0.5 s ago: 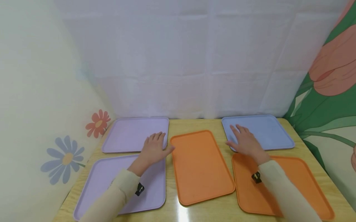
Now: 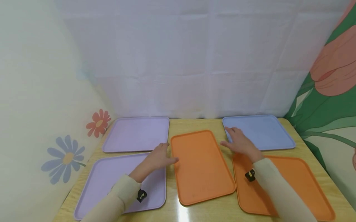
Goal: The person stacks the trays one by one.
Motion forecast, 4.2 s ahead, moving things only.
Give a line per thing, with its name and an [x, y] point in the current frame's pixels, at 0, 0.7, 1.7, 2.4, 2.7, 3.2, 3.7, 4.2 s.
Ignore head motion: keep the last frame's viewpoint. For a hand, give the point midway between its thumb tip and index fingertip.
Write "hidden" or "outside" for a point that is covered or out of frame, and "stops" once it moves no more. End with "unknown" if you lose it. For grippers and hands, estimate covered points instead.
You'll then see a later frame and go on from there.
left hand: [162, 150] [165, 167] [166, 165] [166, 161] stops
right hand: [211, 134] [204, 137] [208, 142] [210, 140] [219, 139] [234, 142] [253, 147] [269, 152]

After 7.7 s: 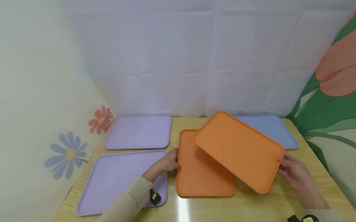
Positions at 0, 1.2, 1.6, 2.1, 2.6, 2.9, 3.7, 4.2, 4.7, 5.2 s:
orange tray: [239, 150] [213, 142] [211, 142] [207, 139] [206, 150] [208, 157] [206, 160] stops
left hand: [168, 158] [169, 142] [176, 142] [170, 138] [167, 142] [168, 146] [168, 147] [169, 150] stops
right hand: [265, 154] [234, 153] [230, 153] [228, 154] [224, 147] [222, 145] [219, 149] [218, 151] stops

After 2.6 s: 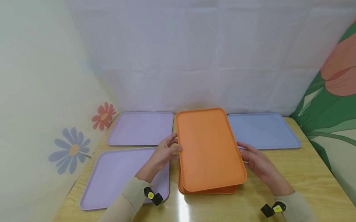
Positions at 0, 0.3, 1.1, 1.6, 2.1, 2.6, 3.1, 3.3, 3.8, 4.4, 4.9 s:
orange tray: [209, 148] [210, 155] [209, 158] stops
left hand: [169, 139] [171, 143] [170, 145] [171, 147] [172, 149] [172, 149] [171, 149] [171, 149] [169, 149] [140, 146] [111, 149]
right hand: [226, 145] [225, 144] [221, 147] [221, 149] [220, 150] [219, 151] [216, 150] [216, 150] [217, 152] stops

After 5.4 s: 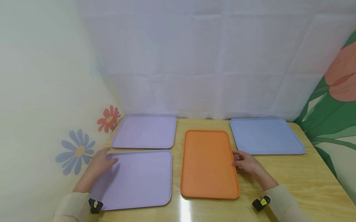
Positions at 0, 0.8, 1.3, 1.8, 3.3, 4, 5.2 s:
lavender tray: [134, 178] [134, 178] [136, 173] [137, 169] [183, 140] [190, 137] [198, 143]
right hand: [220, 156] [219, 157] [220, 157] [220, 156] [212, 151] [204, 148] [212, 146]

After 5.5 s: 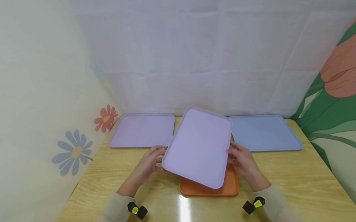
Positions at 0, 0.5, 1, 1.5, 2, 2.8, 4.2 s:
lavender tray: [200, 147] [204, 155] [203, 157] [204, 157] [206, 157] [208, 158] [208, 160]
left hand: [155, 148] [163, 144] [165, 146] [167, 146] [169, 147] [171, 148] [171, 152]
right hand: [215, 144] [218, 146] [217, 145] [217, 146] [218, 147] [218, 149] [236, 143]

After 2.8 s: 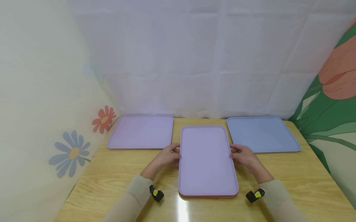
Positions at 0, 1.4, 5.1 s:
right hand: [217, 150] [235, 144] unknown

